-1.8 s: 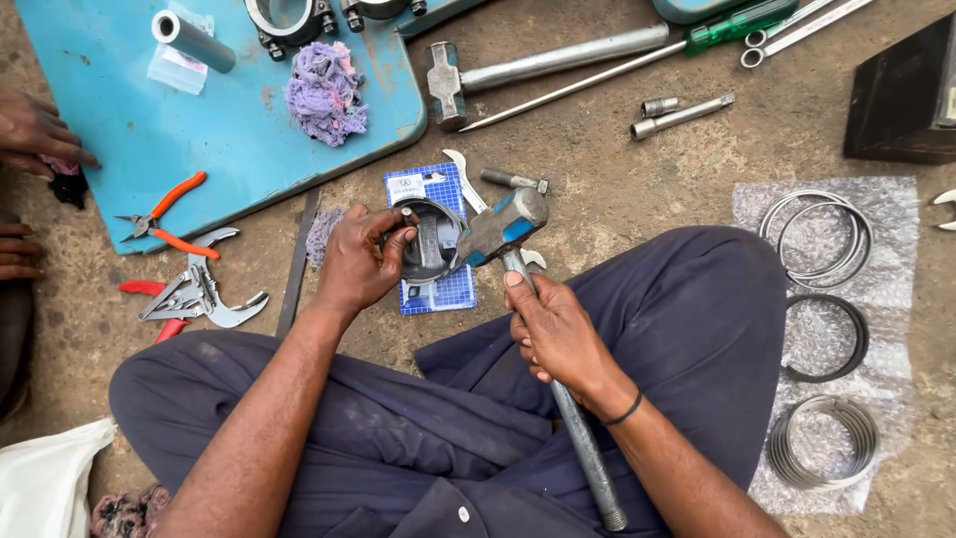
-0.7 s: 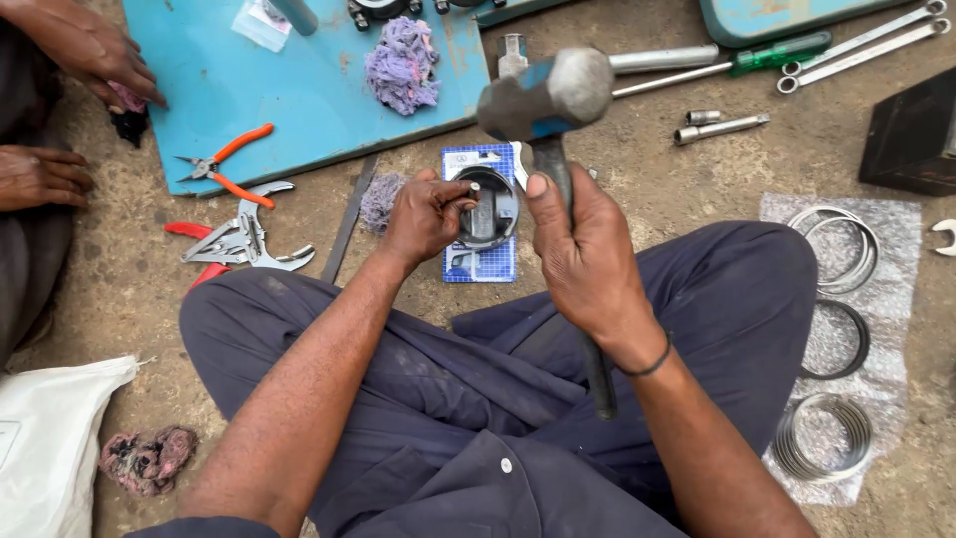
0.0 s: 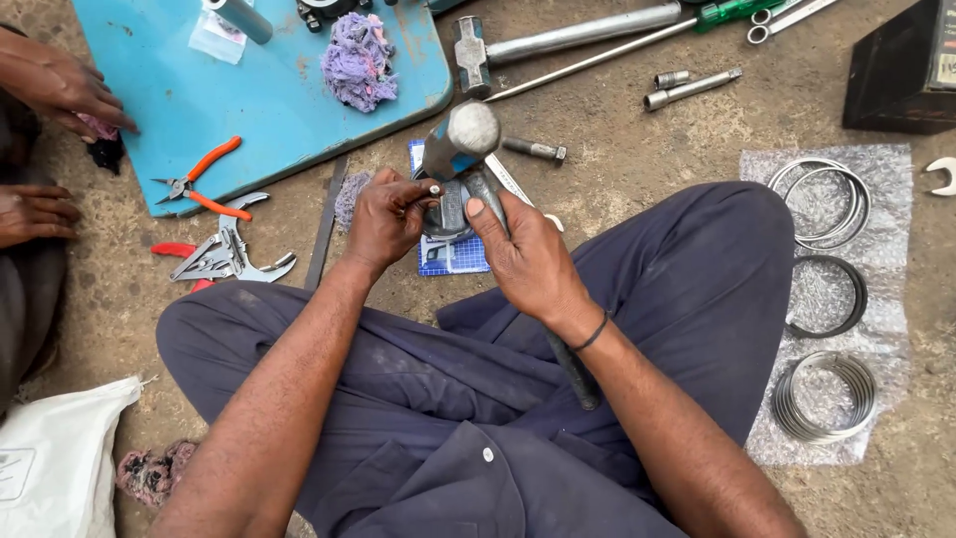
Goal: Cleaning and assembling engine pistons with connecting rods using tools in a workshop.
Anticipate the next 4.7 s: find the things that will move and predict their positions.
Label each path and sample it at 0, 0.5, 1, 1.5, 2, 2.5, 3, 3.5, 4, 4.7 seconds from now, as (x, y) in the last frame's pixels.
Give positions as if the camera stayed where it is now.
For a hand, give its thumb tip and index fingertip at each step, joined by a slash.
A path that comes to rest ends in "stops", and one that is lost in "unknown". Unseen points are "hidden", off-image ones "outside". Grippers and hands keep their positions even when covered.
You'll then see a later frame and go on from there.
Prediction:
sledge hammer with blue-painted head: (481, 182) (484, 199) (518, 157) (531, 176) (632, 177) (649, 168) (633, 177) (618, 175) stops
thin metal punch: (433, 191) (441, 196) (438, 184) (429, 177) (398, 173) (442, 248) (475, 303) stops
shiny steel piston pin: (239, 16) (239, 16) (239, 16) (239, 16) (239, 16) (239, 16) (239, 16) (235, 14) (209, 6) (425, 182)
left hand: (426, 199)/(434, 189) (422, 207)/(433, 195) (428, 199)/(434, 183) (429, 194)/(430, 179) (380, 158)/(382, 152) (436, 226)/(419, 208) (397, 178)/(384, 171) (256, 11)/(212, 19) (234, 12)/(211, 11) (417, 163)/(410, 159)
right hand: (472, 203)/(484, 231) (453, 228)/(466, 239) (501, 188)/(499, 225) (522, 193)/(518, 230) (600, 176)/(597, 193) (593, 190)/(599, 191) (580, 175)/(614, 154) (542, 146)/(540, 144) (538, 152)/(531, 152) (420, 209)/(431, 145)

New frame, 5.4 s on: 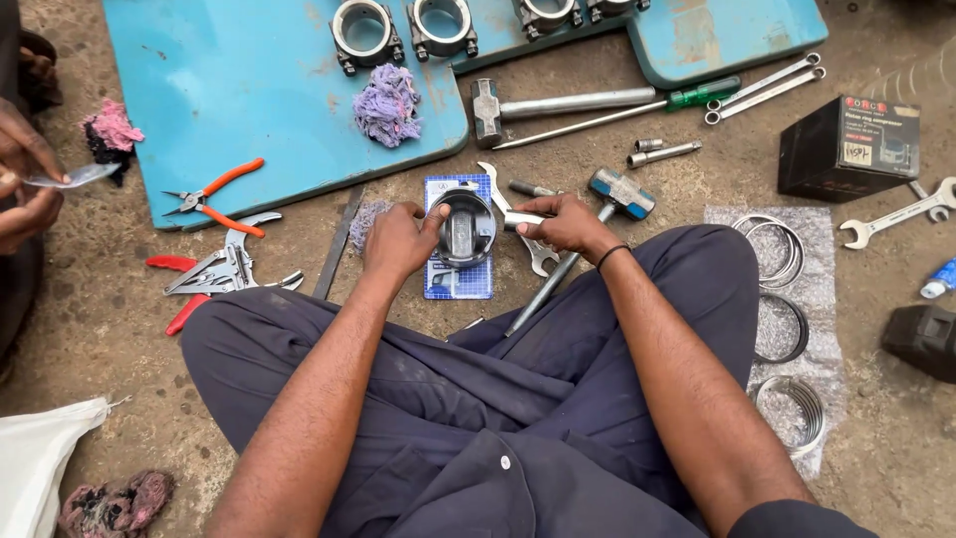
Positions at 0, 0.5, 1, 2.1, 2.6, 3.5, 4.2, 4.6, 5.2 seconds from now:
shiny steel piston pin: (524, 223) (516, 225) (514, 220) (508, 225) (504, 227) stops
left hand: (451, 207)/(424, 216) (451, 205)/(423, 210) (454, 209)/(425, 206) (457, 213)/(429, 210) (458, 216)/(432, 215) (460, 217)/(431, 215) (455, 221)/(432, 224) (459, 221)/(436, 222) (458, 208)/(437, 200)
right hand: (515, 228)/(514, 210) (509, 235)/(504, 216) (507, 218)/(502, 212) (519, 236)/(519, 221) (516, 238)/(502, 213) (514, 238)/(511, 220) (521, 242)/(518, 224) (520, 250)/(513, 227) (517, 255)/(523, 235)

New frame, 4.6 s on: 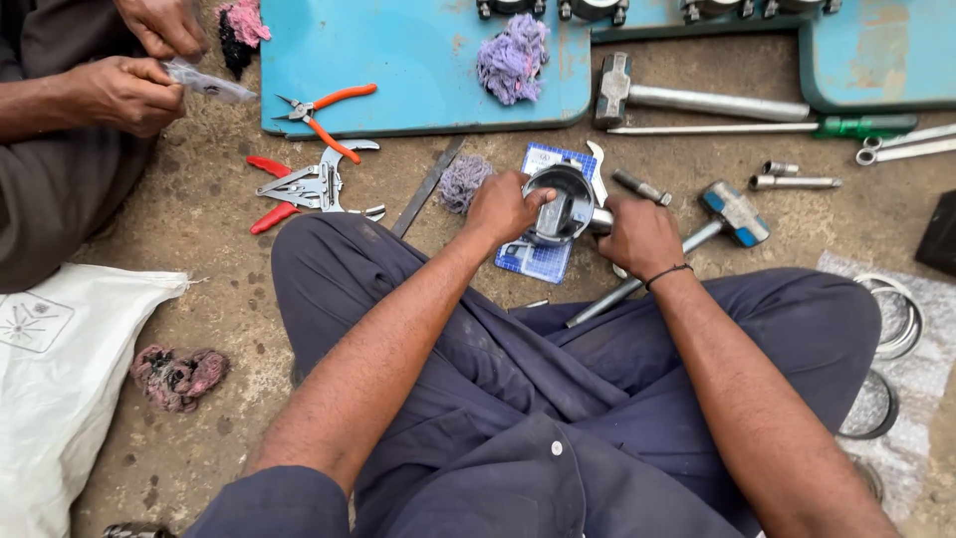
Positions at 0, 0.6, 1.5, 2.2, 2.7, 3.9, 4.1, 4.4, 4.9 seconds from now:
sledge hammer with blue-painted head: (705, 233) (705, 233) (743, 252) (537, 241) (533, 255) (743, 195) (765, 187) (786, 181) (774, 203)
loose metal piston: (557, 205) (552, 208) (546, 204) (544, 183) (556, 198) (550, 203) (569, 205) (584, 193) (534, 220)
shiny steel piston pin: (600, 221) (596, 223) (616, 226) hidden hidden (608, 220) (620, 234) (633, 226) (602, 239)
left hand: (554, 199)/(526, 192) (563, 187)/(541, 172) (589, 237)/(585, 221) (580, 203)/(568, 178) (592, 219)/(588, 182) (582, 235)/(574, 215) (592, 241)/(582, 220) (632, 209)/(590, 221) (493, 102)/(594, 127)
right hand: (606, 246)/(605, 219) (601, 250)/(611, 229) (755, 240)/(748, 242) (589, 296)/(570, 305) (594, 294)/(567, 314) (747, 222)/(758, 209) (781, 226)/(787, 202) (853, 246)/(858, 215) (838, 249)/(854, 256)

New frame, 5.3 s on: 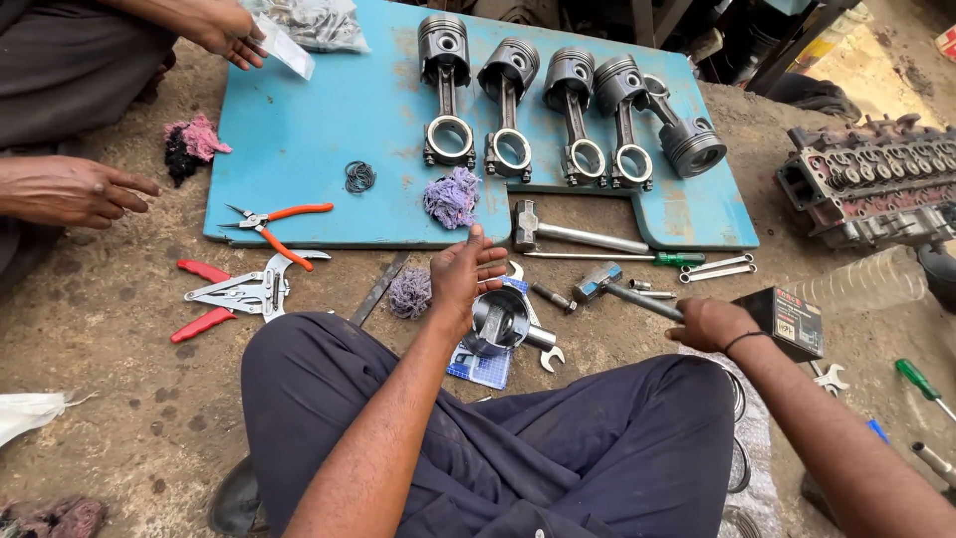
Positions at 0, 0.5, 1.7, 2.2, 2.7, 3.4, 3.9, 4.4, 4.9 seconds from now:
sledge hammer with blue-painted head: (635, 297) (613, 293) hidden hidden hidden hidden hidden (627, 293) (627, 293)
purple and pink cotton waste rag: (451, 197) (451, 197) (461, 316) (492, 306) (515, 299) (528, 324) (496, 310) (482, 319) (365, 175)
loose steel connecting rod: hidden hidden outside outside outside outside outside outside (343, 229)
left hand: (475, 226)/(491, 243) (496, 208)/(480, 210) (464, 360)/(487, 364) (480, 438)/(475, 394) outside outside outside outside (284, 155)/(358, 129)
right hand: (663, 331)/(680, 323) (589, 310)/(609, 274) (455, 388)/(452, 360) unknown

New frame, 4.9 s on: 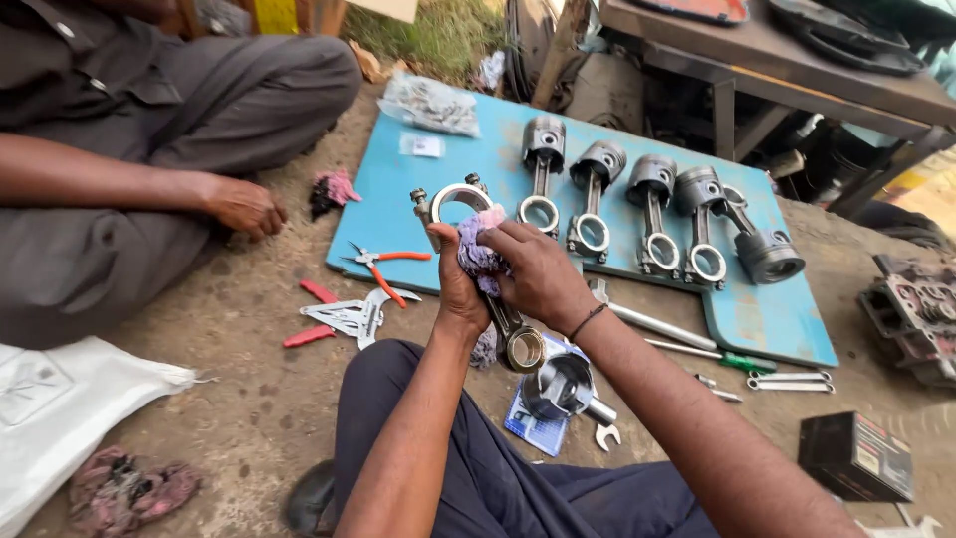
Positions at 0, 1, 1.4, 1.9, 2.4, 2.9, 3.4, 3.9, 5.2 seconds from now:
purple and pink cotton waste rag: (481, 248) (510, 336) (511, 359) (524, 364) (532, 344) (537, 379) (598, 316) (498, 284) (536, 228)
loose steel connecting rod: (485, 284) (458, 259) (467, 247) (489, 252) (493, 248) (500, 251) (507, 262) (517, 269) (530, 307)
left hand: (431, 223)/(488, 212) (466, 241)/(465, 221) (477, 242)/(473, 213) (475, 255)/(497, 227) (478, 251)/(491, 242) (457, 248)/(501, 242) (449, 240)/(520, 247) (484, 241)/(538, 223) (574, 320)/(570, 306)
right hand: (504, 267)/(483, 232) (523, 343)/(523, 313) (504, 339)/(506, 356) (525, 347)/(518, 362) (539, 345)/(551, 340) (543, 364)/(531, 393) (607, 330)/(604, 317) (518, 269)/(526, 256) (542, 228)/(548, 215)

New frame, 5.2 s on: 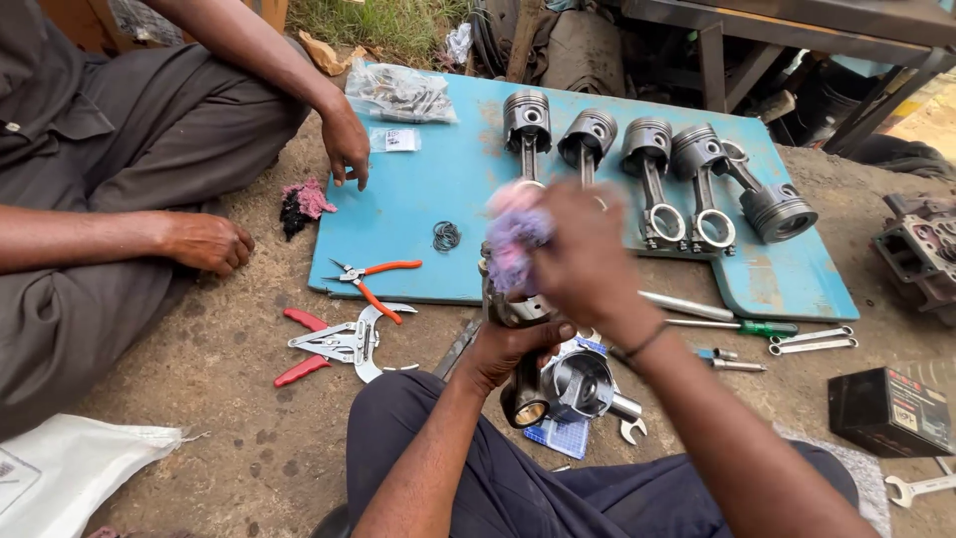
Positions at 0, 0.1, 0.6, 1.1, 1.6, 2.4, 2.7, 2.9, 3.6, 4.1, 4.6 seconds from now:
purple and pink cotton waste rag: (515, 239) (504, 259) (802, 162) (551, 280) (633, 289) (517, 260) (599, 348) (561, 240) (529, 324) (608, 411) (499, 317)
loose steel connecting rod: (520, 329) (517, 333) (525, 323) (540, 316) (529, 294) (521, 336) (523, 304) (527, 322) (525, 298) (504, 315) (486, 309)
left hand: (567, 331)/(560, 313) (562, 334)/(558, 323) (565, 324)/(536, 271) (584, 337)/(578, 298) (562, 316)/(502, 231) (543, 308)/(497, 251) (556, 320)/(486, 255) (556, 320)/(493, 265) (489, 264)/(510, 254) (490, 287)/(497, 293) (480, 297)/(483, 295)
right hand: (523, 239)/(527, 222) (509, 252)/(518, 234) (803, 165)/(789, 145) (591, 313)/(574, 286) (668, 320)/(672, 318) (509, 283)/(532, 255) (573, 345)/(568, 331) (575, 233)/(590, 219) (535, 334)/(535, 298) (626, 408)/(610, 390) (514, 325)/(511, 305)

